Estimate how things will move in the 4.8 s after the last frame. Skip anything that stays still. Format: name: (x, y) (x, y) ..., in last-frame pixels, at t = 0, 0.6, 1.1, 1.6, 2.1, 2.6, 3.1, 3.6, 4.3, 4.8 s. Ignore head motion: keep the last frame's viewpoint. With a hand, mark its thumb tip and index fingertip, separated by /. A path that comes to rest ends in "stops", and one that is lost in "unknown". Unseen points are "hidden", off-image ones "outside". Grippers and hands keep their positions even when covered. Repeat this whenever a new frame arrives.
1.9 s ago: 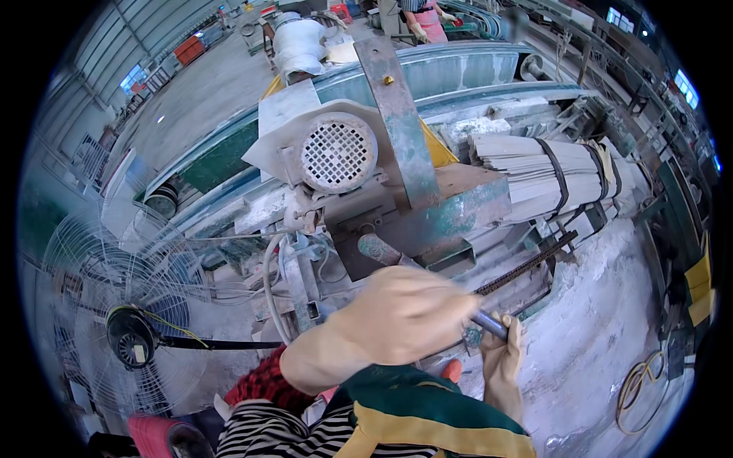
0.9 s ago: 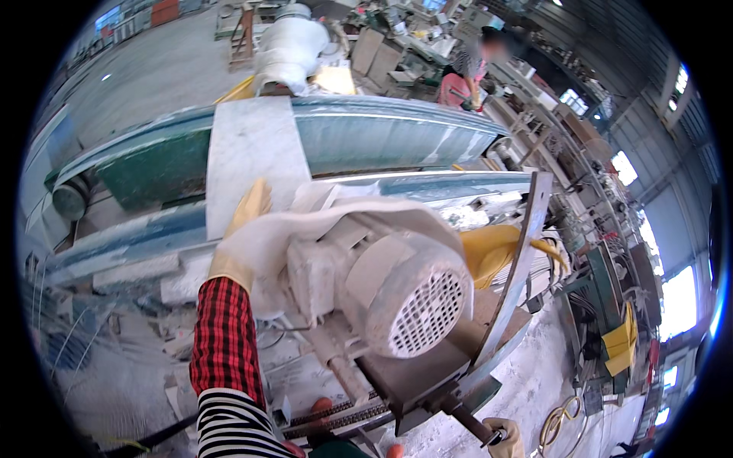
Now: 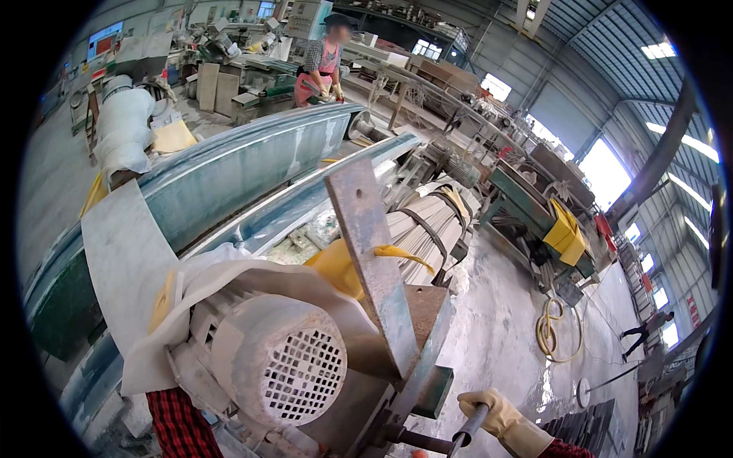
dark metal pipe: (473, 423) (470, 424) (447, 402) outside outside outside outside outside (478, 390) hidden
metal crank handle with worn teal paint: (444, 447) (439, 449) (398, 409) (388, 405) (392, 419) (413, 419) (420, 416) (449, 455) (430, 429) hidden
left hand: (157, 321)/(151, 310) (148, 328)/(144, 318) (158, 420)/(157, 403) outside unknown
right hand: (471, 409)/(480, 408) (469, 407)/(477, 406) (458, 418)/(458, 414) outside outside outside outside unknown

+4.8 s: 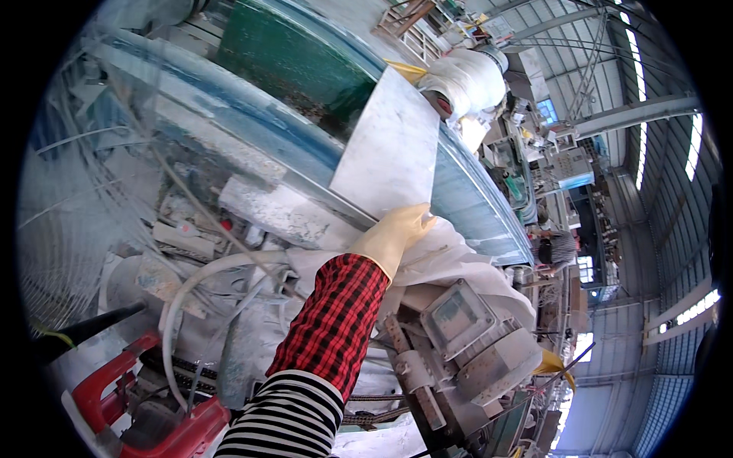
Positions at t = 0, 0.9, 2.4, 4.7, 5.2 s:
left hand: (428, 225)/(428, 215) (446, 241)/(429, 241) (427, 241)/(420, 235) (603, 454)/(605, 431) unknown
right hand: outside outside outside (473, 453)/(496, 416) (443, 441)/(463, 406)

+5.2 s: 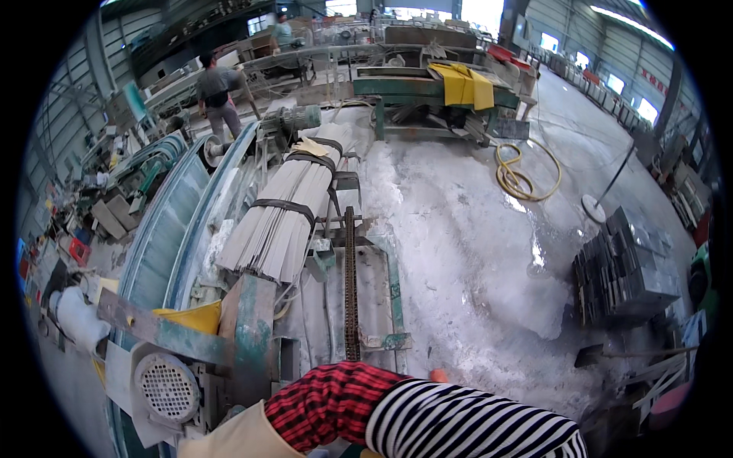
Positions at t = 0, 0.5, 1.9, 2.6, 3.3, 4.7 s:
dark metal pipe: hidden hidden (547, 327) (534, 288) (539, 240) hidden
right hand: outside/(187, 453) outside/(242, 457) (545, 340)/(541, 345) (536, 300)/(533, 305) (535, 244)/(537, 250) (456, 130)/(461, 133)

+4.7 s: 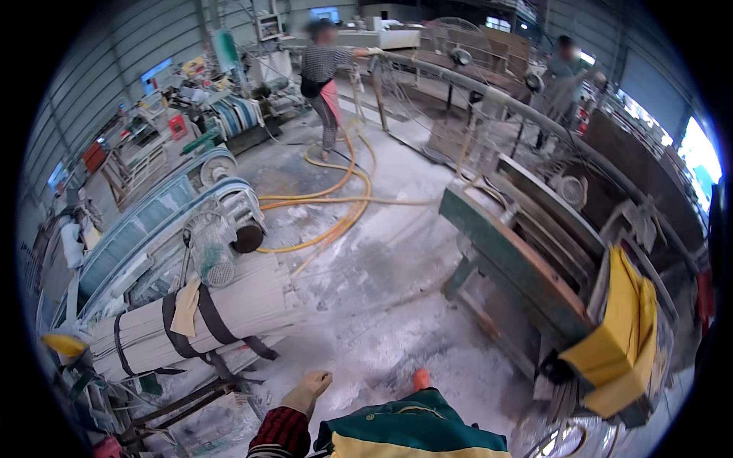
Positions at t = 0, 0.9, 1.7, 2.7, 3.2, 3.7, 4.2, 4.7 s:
dark metal pipe: hidden (415, 236) (390, 188) (396, 154) (371, 148) (321, 137) (294, 134) (256, 126)
left hand: (331, 379)/(331, 380) (329, 279)/(328, 288) (306, 280)/(306, 292) (295, 183)/(297, 190) (296, 205)/(297, 213) (287, 177)/(287, 187) (236, 135)/(233, 136) (205, 176)/(196, 179)
right hand: (475, 444)/(477, 451) (417, 244)/(421, 250) (396, 191)/(400, 197) (392, 159)/(396, 165) (373, 151)/(376, 155) (329, 138)/(332, 142) (308, 134)/(299, 136) (262, 124)/(264, 126)

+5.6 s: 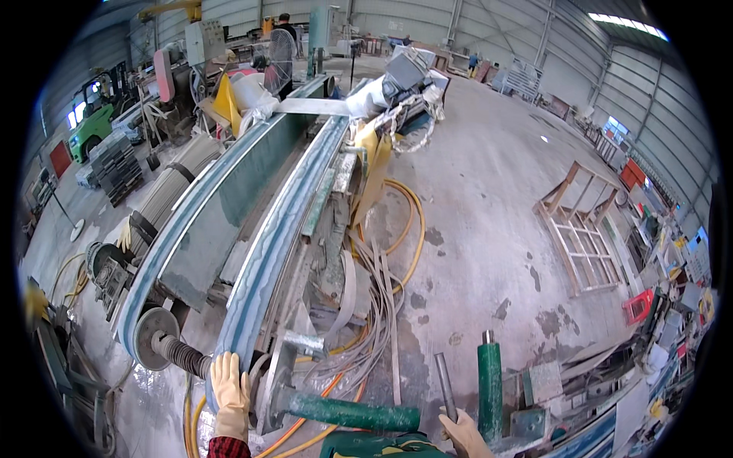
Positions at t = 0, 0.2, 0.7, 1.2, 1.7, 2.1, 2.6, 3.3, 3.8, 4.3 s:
dark metal pipe: (447, 395) (443, 372) (410, 339) (416, 331) (431, 280) (481, 226) (502, 186) (480, 129) (468, 77) (454, 64)
left hand: (244, 374)/(233, 356) (241, 365)/(234, 353) (328, 387)/(328, 384) (368, 402)/(364, 406) (352, 400)/(345, 398) (410, 261)/(404, 265) (461, 202)/(460, 206) (449, 162)/(446, 165) (443, 160)/(437, 164) (437, 171)/(431, 174)
right hand: (441, 416)/(442, 412) (442, 393)/(441, 392) (422, 354)/(421, 358) (430, 349)/(429, 350) (444, 292)/(444, 298) (480, 230)/(476, 233) (496, 183)/(491, 184) (475, 125)/(470, 125) (471, 67)/(465, 63) (457, 52)/(450, 51)

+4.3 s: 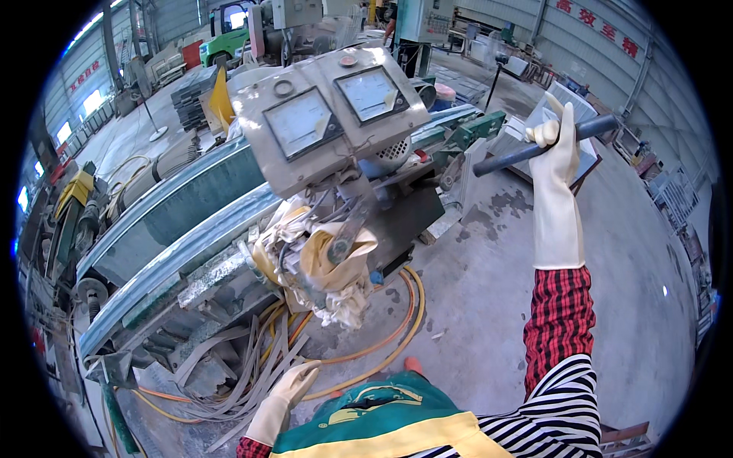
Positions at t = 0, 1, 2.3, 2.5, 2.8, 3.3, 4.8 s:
dark metal pipe: (545, 144) (489, 248) (413, 289) (397, 290) (387, 293) (334, 256) (418, 283)
gray metal crank handle: hidden (434, 187) (390, 199) (395, 196) (397, 197) (405, 194) (377, 211)
left hand: (317, 373)/(319, 364) (444, 299)/(439, 300) (432, 342)/(416, 331) (416, 373)/(391, 339) (380, 377)/(348, 350) (252, 305)/(258, 261) (459, 313)/(454, 308)
right hand: (570, 108)/(547, 97) (507, 263)/(498, 244) (433, 322)/(432, 320) (408, 334)/(410, 334) (398, 325)/(397, 325) (481, 240)/(475, 230) (463, 273)/(441, 267)

